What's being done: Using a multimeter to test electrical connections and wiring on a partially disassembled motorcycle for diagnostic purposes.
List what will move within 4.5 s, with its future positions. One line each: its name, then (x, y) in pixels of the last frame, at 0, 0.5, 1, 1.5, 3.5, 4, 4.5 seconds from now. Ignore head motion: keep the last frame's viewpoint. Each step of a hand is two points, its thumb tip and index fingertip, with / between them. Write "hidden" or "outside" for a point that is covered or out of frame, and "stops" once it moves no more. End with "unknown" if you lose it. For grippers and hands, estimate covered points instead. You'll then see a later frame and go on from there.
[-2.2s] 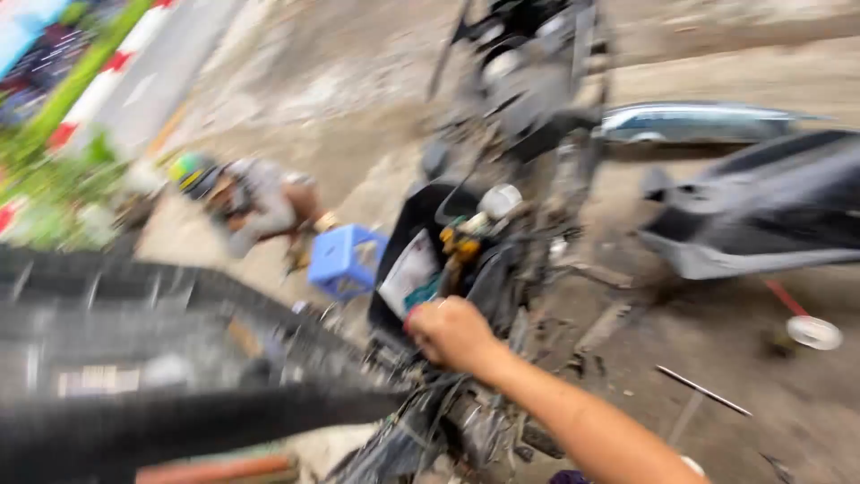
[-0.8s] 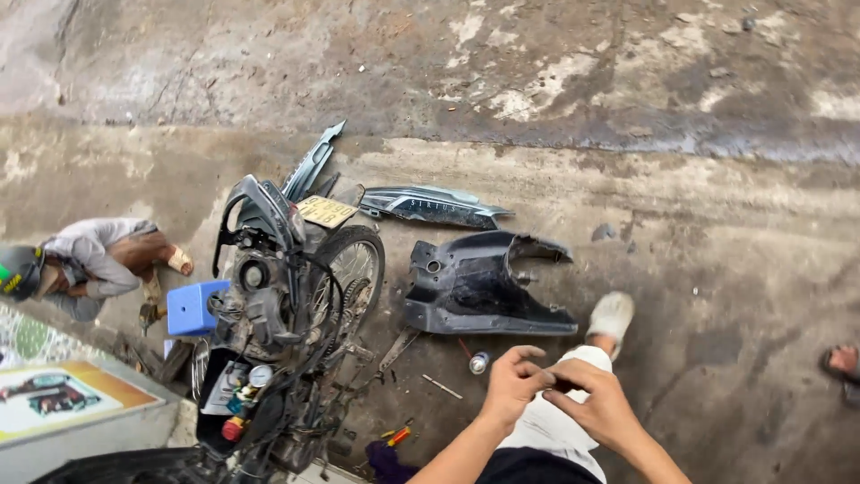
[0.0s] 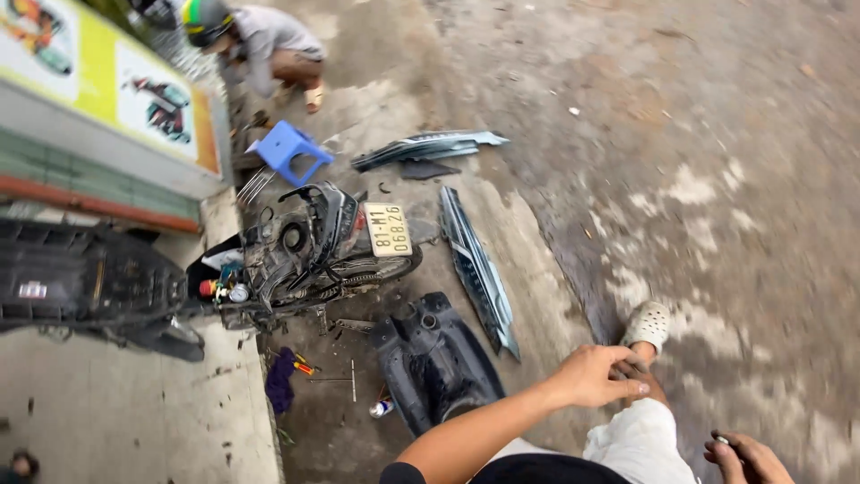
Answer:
grey digital multimeter: hidden hidden hidden (177, 175) (231, 264) (223, 276) (164, 237)
left hand: (641, 388)/(644, 372) (457, 192)/(451, 194) (321, 161)/(305, 169) (301, 186)/(305, 190) (251, 257)/(256, 262) (242, 266)/(251, 284) (191, 251)/(192, 249)
right hand: (716, 439)/(714, 434) (518, 110)/(524, 107) (367, 68)/(365, 75) (264, 64)/(256, 52) unknown

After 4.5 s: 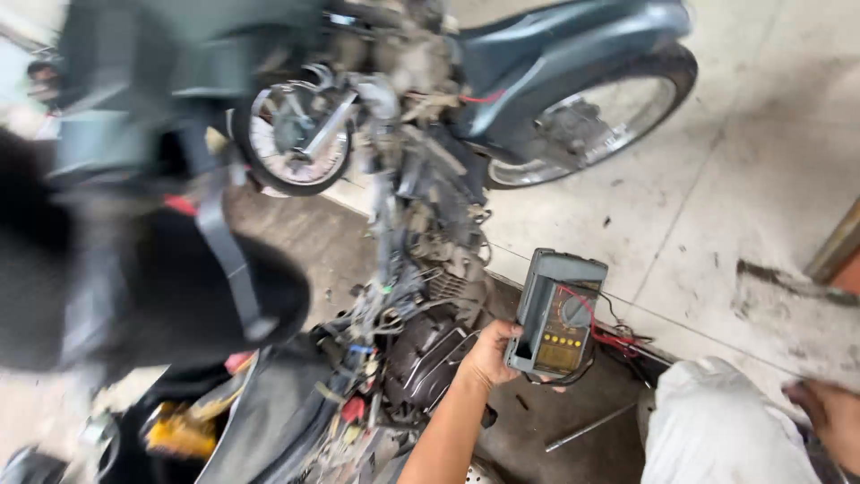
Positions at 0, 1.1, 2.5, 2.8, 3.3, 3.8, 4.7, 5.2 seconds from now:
grey digital multimeter: (558, 317) outside (482, 443) (450, 423) (449, 406) stops
red test probe with lead: (615, 342) hidden (576, 464) (577, 468) (587, 458) (588, 463) hidden hidden
left hand: (522, 332)/(551, 329) outside/(370, 475) (450, 431)/(448, 438) (425, 432)/(416, 425) (453, 420)/(444, 412) stops
right hand: (785, 373)/(777, 374) outside (505, 418)/(512, 434) (489, 402)/(492, 419) (482, 388)/(484, 404) (498, 369)/(519, 384) (614, 326)/(633, 341) unknown

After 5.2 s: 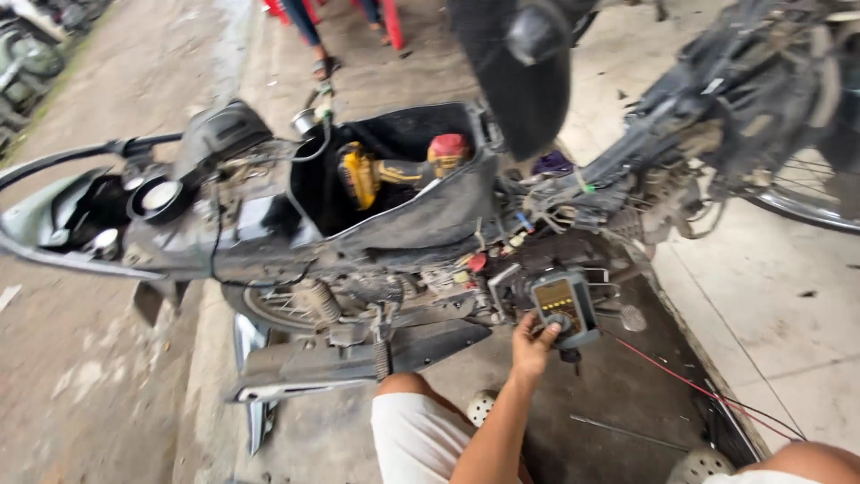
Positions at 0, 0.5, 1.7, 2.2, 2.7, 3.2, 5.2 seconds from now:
grey digital multimeter: (563, 309) (561, 307) (542, 312) stops
red test probe with lead: hidden hidden hidden (805, 341) (694, 334) (642, 351) (617, 364)

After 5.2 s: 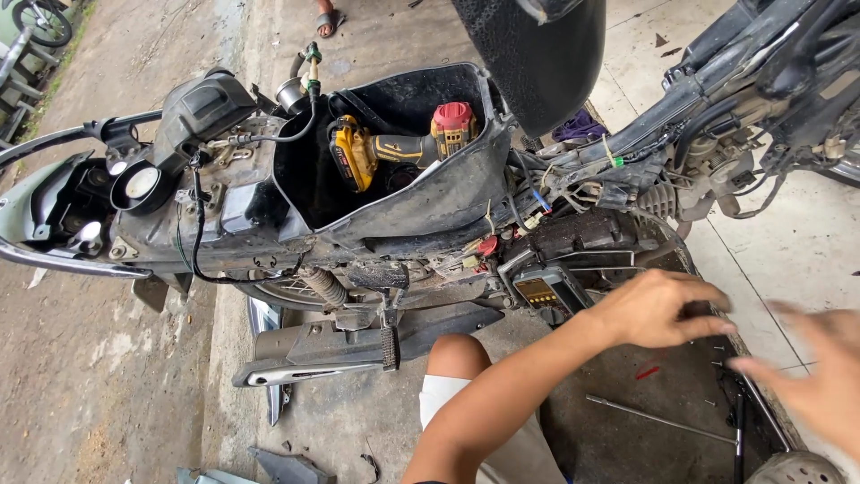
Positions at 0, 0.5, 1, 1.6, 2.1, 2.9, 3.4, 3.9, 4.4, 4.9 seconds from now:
grey digital multimeter: (551, 296) (551, 296) (566, 298) (590, 300) (599, 301) (630, 315) (641, 312) (655, 319) stops
red test probe with lead: (648, 372) (661, 381) (731, 410) (805, 441) (859, 434) outside (724, 435) (799, 420) outside (671, 362)
black test probe with lead: hidden hidden (643, 369) (703, 376) (763, 383) (808, 402) (773, 378) (695, 320) (623, 267) hidden
left hand: (729, 331)/(730, 310) (748, 367)/(764, 318) (575, 314)/(546, 306) (586, 319)/(561, 301) (599, 322)/(564, 300) (612, 320)/(579, 301) (637, 357)/(602, 304) (775, 402)/(775, 324) (659, 277)/(631, 291) (627, 348)/(611, 326)
right hand: (712, 372)/(737, 309) (671, 353)/(676, 317) (568, 369)/(575, 357) (768, 390)/(794, 405) (731, 383)/(765, 403) (755, 404)/(797, 418) (738, 381)/(764, 390) (720, 359)/(715, 357) (820, 399)/outside (657, 359)/(660, 381)

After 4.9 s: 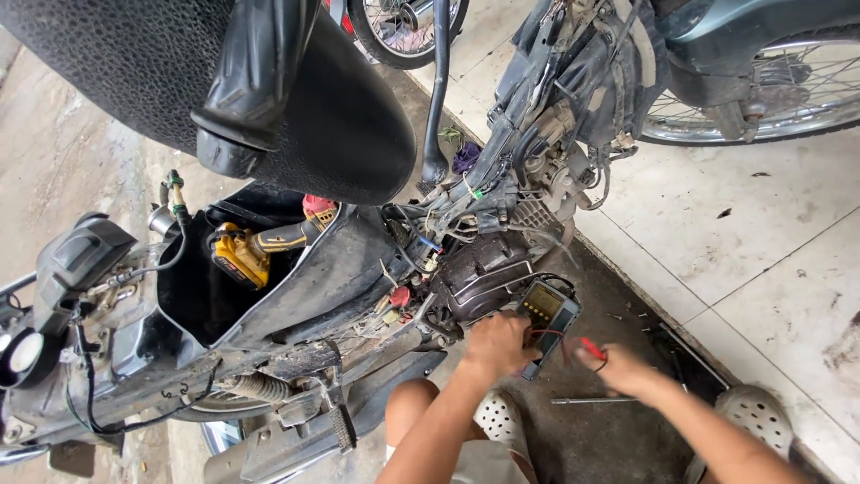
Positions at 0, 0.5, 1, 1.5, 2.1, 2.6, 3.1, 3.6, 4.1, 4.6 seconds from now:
red test probe with lead: (593, 351) (565, 355) (574, 325) (586, 287) (560, 289) (555, 249) (606, 229) (559, 217) (578, 230) (593, 239)
black test probe with lead: hidden hidden hidden (584, 272) (544, 279) (546, 254) (595, 231) (583, 233) (573, 235) hidden
black cable with connector: hidden hidden hidden (660, 210) (661, 158) (638, 222) (634, 225) (573, 198) (586, 203) (573, 193)
left hand: (540, 356)/(523, 339) (527, 343)/(520, 349) (619, 303)/(628, 254) (584, 281)/(594, 272) (565, 304)/(551, 288) (585, 255)/(583, 243) (642, 231)/(636, 208) (560, 190)/(566, 187) (565, 194)/(583, 203) (560, 182)/(565, 196)
right hand: (580, 352)/(591, 371) (552, 364)/(564, 381) (624, 330)/(620, 311) (647, 204)/(645, 196) (654, 167)/(658, 162) (633, 197)/(657, 215) (632, 192)/(622, 217) (587, 211)/(580, 223) (570, 243)/(600, 229) (600, 256)/(606, 253)

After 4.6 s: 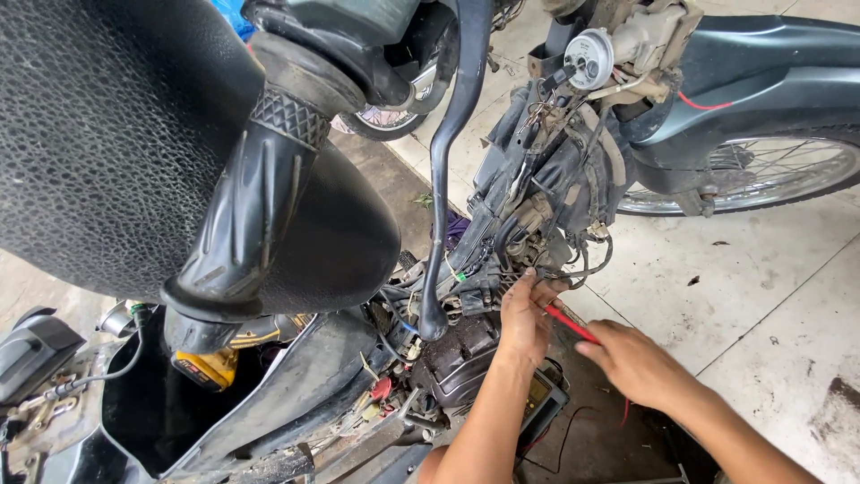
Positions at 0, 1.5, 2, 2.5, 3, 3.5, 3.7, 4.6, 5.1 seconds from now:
grey digital multimeter: (540, 406) (540, 406) (540, 406) (540, 406) (540, 406) (540, 406) (540, 406) (517, 413) (527, 415)
red test probe with lead: (571, 325) (634, 255) (628, 261) (621, 267) (614, 274) (603, 309) (596, 353) (520, 422) hidden
black test probe with lead: hidden (649, 263) (644, 269) (639, 275) (633, 282) (653, 332) (657, 374) hidden hidden
black cable with connector: (548, 282) (602, 285) (594, 291) (586, 296) (577, 301) (560, 291) (569, 297) (565, 303) (568, 307)
left hand: (535, 271)/(541, 285) (598, 289)/(610, 281) unknown
right hand: (580, 345)/(585, 339) (617, 270)/(602, 281) unknown

